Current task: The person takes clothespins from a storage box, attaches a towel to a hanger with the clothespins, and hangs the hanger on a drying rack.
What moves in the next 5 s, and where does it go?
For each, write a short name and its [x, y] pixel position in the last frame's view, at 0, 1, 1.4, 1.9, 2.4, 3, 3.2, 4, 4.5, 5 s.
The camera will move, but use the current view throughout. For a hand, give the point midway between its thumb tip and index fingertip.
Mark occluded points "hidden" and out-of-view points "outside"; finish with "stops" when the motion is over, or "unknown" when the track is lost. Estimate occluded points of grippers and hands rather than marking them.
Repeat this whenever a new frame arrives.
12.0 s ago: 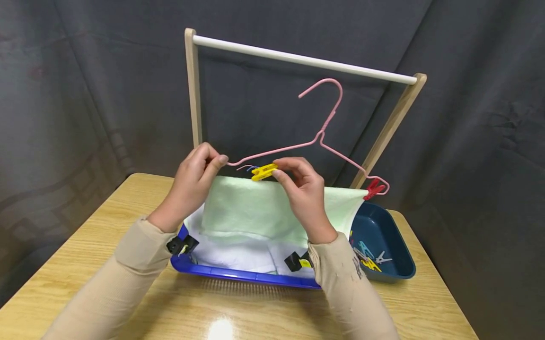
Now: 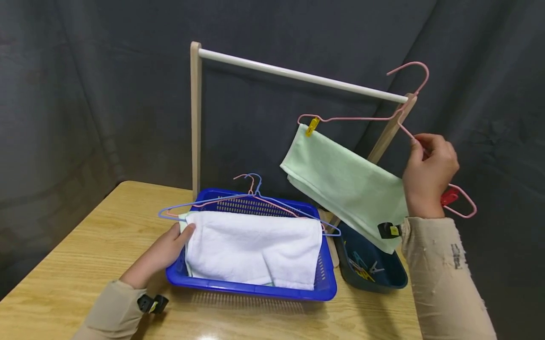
red clothespin: hidden [433, 205] [429, 206] [428, 209] [428, 209] [428, 209] [420, 206] stops

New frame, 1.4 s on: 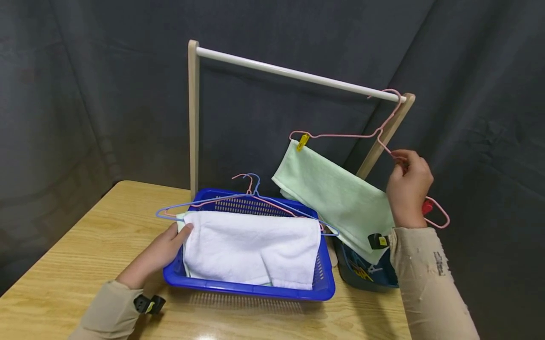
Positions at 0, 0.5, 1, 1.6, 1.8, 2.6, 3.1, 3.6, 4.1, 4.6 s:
right hand: [405, 156] [403, 158] [401, 159] [399, 162] [397, 166] [386, 188] [372, 209] [366, 228] [362, 237] [359, 248]

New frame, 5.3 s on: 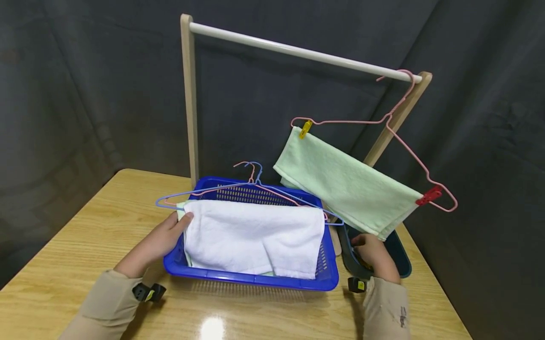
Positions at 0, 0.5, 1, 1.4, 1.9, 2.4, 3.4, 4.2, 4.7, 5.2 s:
gray clothespin: hidden hidden [354, 249] [356, 248] [355, 246] [354, 242] [357, 243] [360, 239] stops

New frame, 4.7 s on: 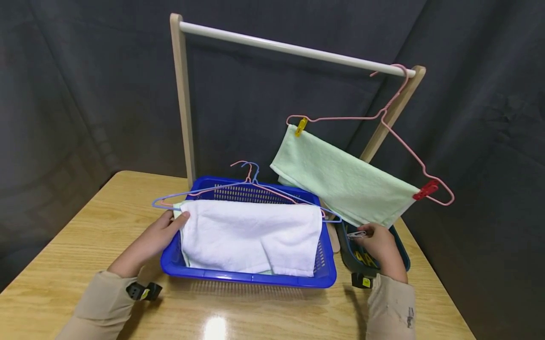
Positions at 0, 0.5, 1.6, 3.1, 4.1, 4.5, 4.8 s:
blue wire hanger: [255, 183] [255, 184] [254, 182] [267, 235] [270, 195] [263, 181] [267, 173]
gray clothespin: [357, 234] [357, 233] [356, 233] [357, 232] [368, 217] [367, 215] [373, 209]
left hand: [184, 213] [173, 209] [157, 199] [175, 225] [173, 207] [170, 199] [172, 192]
right hand: [363, 238] [364, 236] [362, 236] [362, 235] [373, 217] [378, 211] [383, 207]

